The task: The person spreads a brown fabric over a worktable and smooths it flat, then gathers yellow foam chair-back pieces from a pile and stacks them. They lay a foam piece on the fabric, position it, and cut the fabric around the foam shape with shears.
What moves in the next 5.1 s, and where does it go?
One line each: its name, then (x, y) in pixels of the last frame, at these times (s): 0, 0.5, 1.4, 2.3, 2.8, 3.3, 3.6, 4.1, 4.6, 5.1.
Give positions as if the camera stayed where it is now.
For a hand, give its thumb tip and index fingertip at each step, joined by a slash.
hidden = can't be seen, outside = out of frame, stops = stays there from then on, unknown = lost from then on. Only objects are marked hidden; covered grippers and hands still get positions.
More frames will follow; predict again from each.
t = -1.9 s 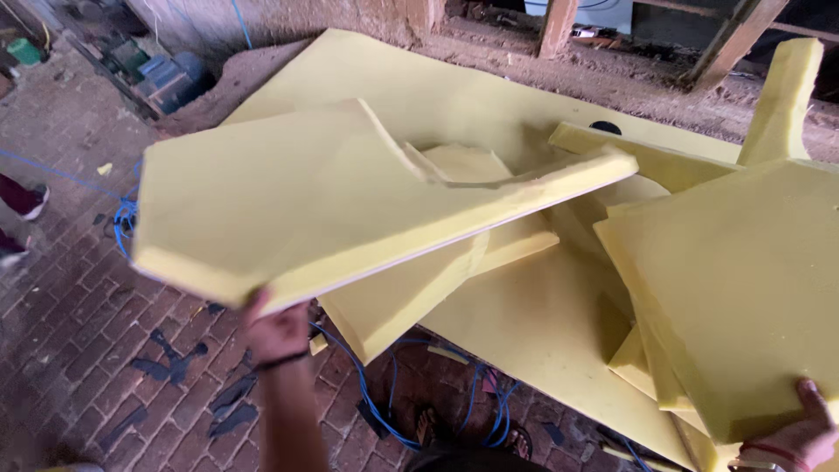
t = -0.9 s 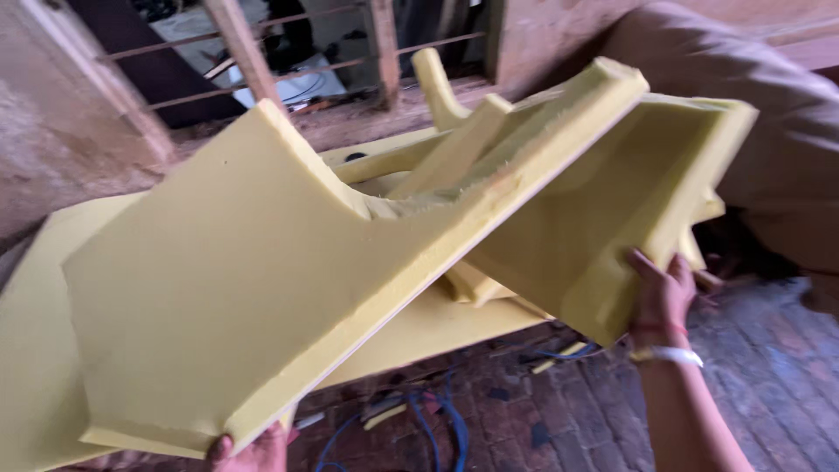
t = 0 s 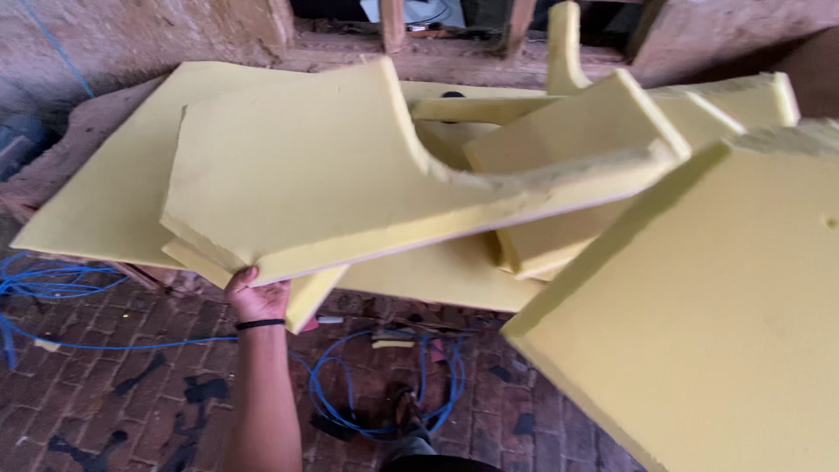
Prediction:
L-shaped yellow foam panel with long arm: (302, 170) (259, 215) (256, 199) (256, 199) (256, 199) (256, 199) (256, 199) (256, 199) (246, 191) (199, 143)
yellow foam panel with broad curved corner: (708, 315) (536, 193) (456, 146) (449, 118) (392, 131) stops
yellow foam panel with rounded corner and printed backing: (577, 138) (577, 138) (577, 138) (615, 181) (561, 176) (451, 184) (427, 171) (470, 111) (416, 75) (416, 75)
yellow foam panel with rounded corner: (312, 295) (312, 295) (312, 295) (312, 295) (312, 295) (312, 295) (312, 295) (297, 301) (284, 305) (134, 326)
left hand: (253, 269)/(254, 246) (184, 304)/(182, 298) (420, 195)/(423, 195) (454, 145)/(457, 148) (445, 206)/(446, 207) (359, 231)/(353, 224) (345, 225)/(342, 216) (302, 255)/(296, 249) (263, 298)/(277, 295) (95, 442)/(95, 435)
right hand: (786, 385)/(797, 375) (621, 241)/(618, 238) (534, 168)/(532, 162) (704, 190)/(712, 193) (659, 259)/(650, 263) (539, 242)/(533, 238) (530, 232)/(522, 230) (580, 184)/(565, 177) (393, 299)/(415, 292) (362, 226)/(392, 231)

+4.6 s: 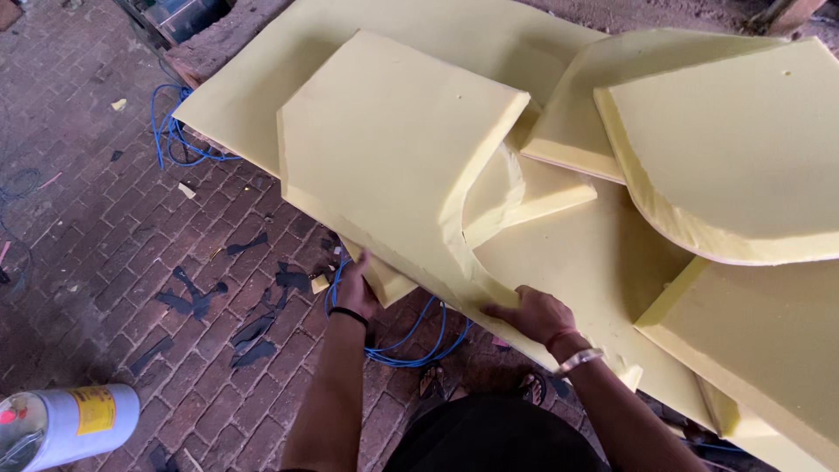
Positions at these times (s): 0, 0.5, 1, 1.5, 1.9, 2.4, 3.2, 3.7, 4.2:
L-shaped yellow foam panel with long arm: (389, 153) (362, 94) (327, 101) (327, 101) (370, 128) (340, 105) outside (326, 132) (361, 149)
yellow foam panel with rounded corner: (387, 279) (252, 249) (210, 162) (539, 149) (642, 127) (698, 103) stops
yellow foam panel with chipped, angled corner: (524, 194) (524, 194) (524, 194) (524, 194) (524, 194) (524, 194) (459, 205) (805, 191) (612, 189)
left hand: (366, 249)/(379, 247) (199, 338)/(201, 327) (204, 325)/(209, 306) (488, 278)/(492, 273) (454, 273)/(467, 284) (340, 178)/(373, 159) (191, 47)/(245, 28) (375, 230)/(389, 224) (440, 291)/(446, 304)
right hand: (498, 310)/(521, 305) (495, 220)/(524, 231) (449, 237)/(453, 219) (598, 203)/(608, 187) (698, 183)/(710, 176) (507, 223)/(507, 232) (468, 237)/(458, 236) (835, 304)/(826, 299) (563, 253)/(568, 250)

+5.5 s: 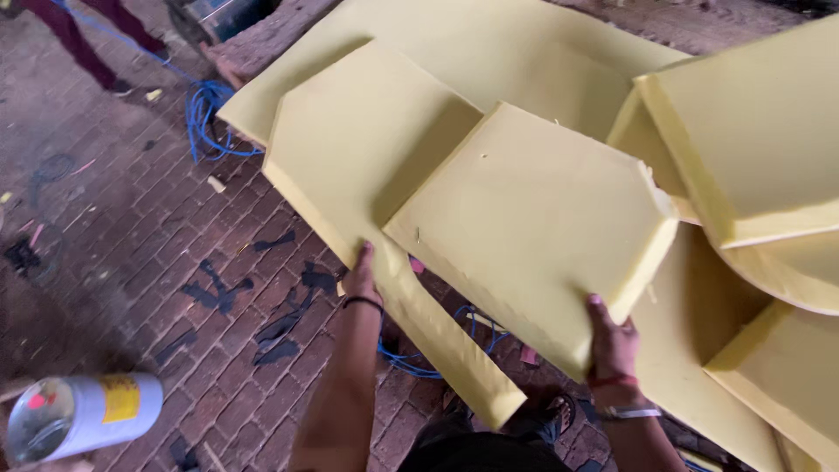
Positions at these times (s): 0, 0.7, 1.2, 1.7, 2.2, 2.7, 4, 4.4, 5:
L-shaped yellow foam panel with long arm: (354, 155) (353, 118) stops
yellow foam panel with chipped, angled corner: (531, 229) (531, 241) (489, 226) (506, 243) (475, 215) (298, 305) (423, 241) (469, 239) (393, 256)
left hand: (368, 234)/(375, 242) (370, 236)/(358, 251) (442, 279)/(449, 267) (402, 277)/(420, 260) (359, 268)/(384, 250) (256, 386)/(267, 354) (355, 298)/(368, 273) (394, 277)/(401, 257) (337, 312)/(345, 287)
right hand: (596, 298)/(603, 299) (589, 310)/(590, 306) (548, 313)/(547, 298) (652, 280)/(665, 245) (586, 210)/(631, 142) (353, 230)/(370, 175) (528, 235)/(538, 220) (578, 244)/(590, 228) (488, 235)/(503, 207)

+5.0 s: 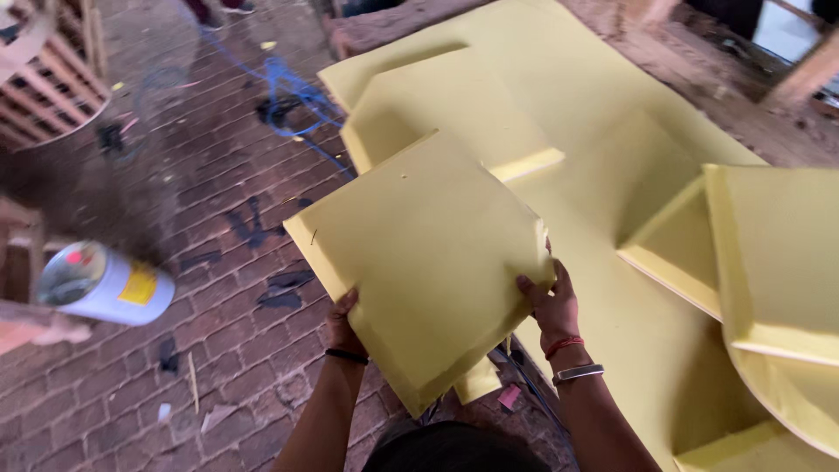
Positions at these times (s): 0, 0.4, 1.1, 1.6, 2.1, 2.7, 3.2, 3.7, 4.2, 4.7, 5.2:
yellow foam panel with broad curved corner: (675, 249) (675, 249) (675, 249) (675, 249) (675, 249) (675, 249) (675, 249) (799, 263) (681, 335) (549, 298) (555, 294)
yellow foam panel with rounded corner and printed backing: (793, 391) (793, 391) (793, 391) (793, 391) outside outside (762, 180) (724, 182) stops
yellow foam panel with rounded corner: (780, 249) (780, 249) (780, 249) (780, 249) (780, 249) outside (670, 99) (634, 107) stops
yellow foam panel with chipped, angled corner: (422, 265) (366, 279) (433, 262) (487, 267) (507, 294) (497, 274) (456, 249) (443, 267) (326, 209) (302, 217) (324, 226)
left hand: (353, 296)/(368, 276) (300, 320)/(311, 297) (364, 287)/(381, 268) (431, 285)/(439, 270) (455, 305)/(460, 298) (446, 273)/(453, 258) (419, 250)/(425, 231) (393, 282)/(400, 262) (272, 289)/(281, 250) (245, 275)/(262, 247) (276, 284)/(289, 257)
right hand: (518, 279)/(541, 259) (460, 272)/(487, 248) (539, 290)/(559, 274) (790, 461)/outside (838, 461)/outside outside (766, 250)/(767, 252) (818, 322)/(800, 328) (648, 441)/(653, 419) (598, 399)/(605, 416) (599, 384)/(611, 392)

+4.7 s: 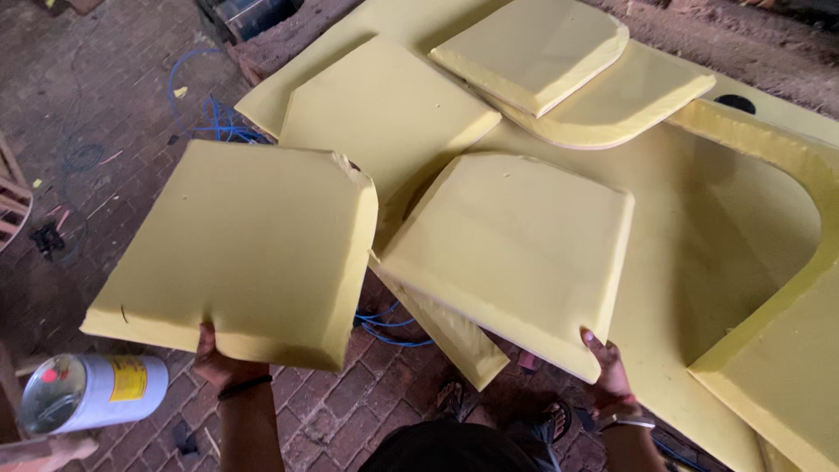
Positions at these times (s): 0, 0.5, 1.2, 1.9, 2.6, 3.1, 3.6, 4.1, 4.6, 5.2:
yellow foam panel with broad curved corner: (514, 252) (516, 246) outside hidden hidden hidden outside stops
yellow foam panel with rounded corner: (531, 50) (531, 50) (531, 50) (531, 50) (544, 49) (539, 185) (604, 149) (621, 111) (631, 109) (631, 105)
yellow foam panel with chipped, angled corner: (243, 252) (271, 253) (496, 208) (790, 248) (790, 248) (790, 248) (790, 248) (806, 306) (823, 302) (781, 296)
left hand: (202, 328)/(213, 294) (239, 326)/(246, 295) (435, 256)/(442, 248) (561, 199)/(557, 203) (545, 94)/(539, 92) (513, 282)/(495, 263) (529, 259)/(518, 233) (588, 180)/(584, 180) (602, 199)/(597, 204) (674, 289)/(658, 295)
right hand: (583, 330)/(597, 344) (578, 316)/(595, 319) outside (649, 247)/(663, 229) (625, 253)/(616, 247) (581, 236)/(583, 224) (643, 231)/(629, 225) outside outside (809, 404)/(797, 382)

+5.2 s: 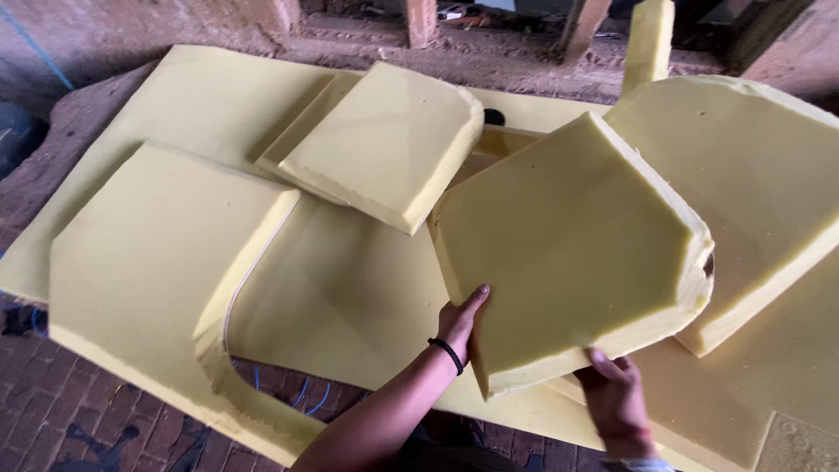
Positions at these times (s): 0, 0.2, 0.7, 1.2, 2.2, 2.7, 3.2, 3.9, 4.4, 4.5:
yellow foam panel with rounded corner and printed backing: (302, 128) (302, 128) (302, 128) (302, 128) (303, 226) (293, 278) (328, 281) (290, 278) (73, 245) (65, 246)
yellow foam panel with rounded corner: (387, 142) (387, 142) (382, 139) (403, 105) (421, 121) stops
yellow foam panel with chipped, angled corner: (566, 252) (573, 250) (625, 202) (540, 234) stops
left hand: (485, 286)/(485, 290) (488, 288)/(494, 299) (399, 212)/(404, 229) (463, 186)/(464, 180) (270, 299)/(264, 298) (217, 302)/(223, 299) (271, 341)/(250, 330) (372, 368)/(336, 313) (19, 328)/outside (5, 333)/outside
right hand: (600, 344)/(593, 324) (626, 339)/(621, 319) (705, 261)/(711, 258) (520, 146)/(490, 162) (519, 186)/(511, 183) (412, 279)/(406, 272) (399, 339)/(393, 337) (384, 298)/(382, 299) (219, 361)/(202, 350) (228, 352)/(212, 347)

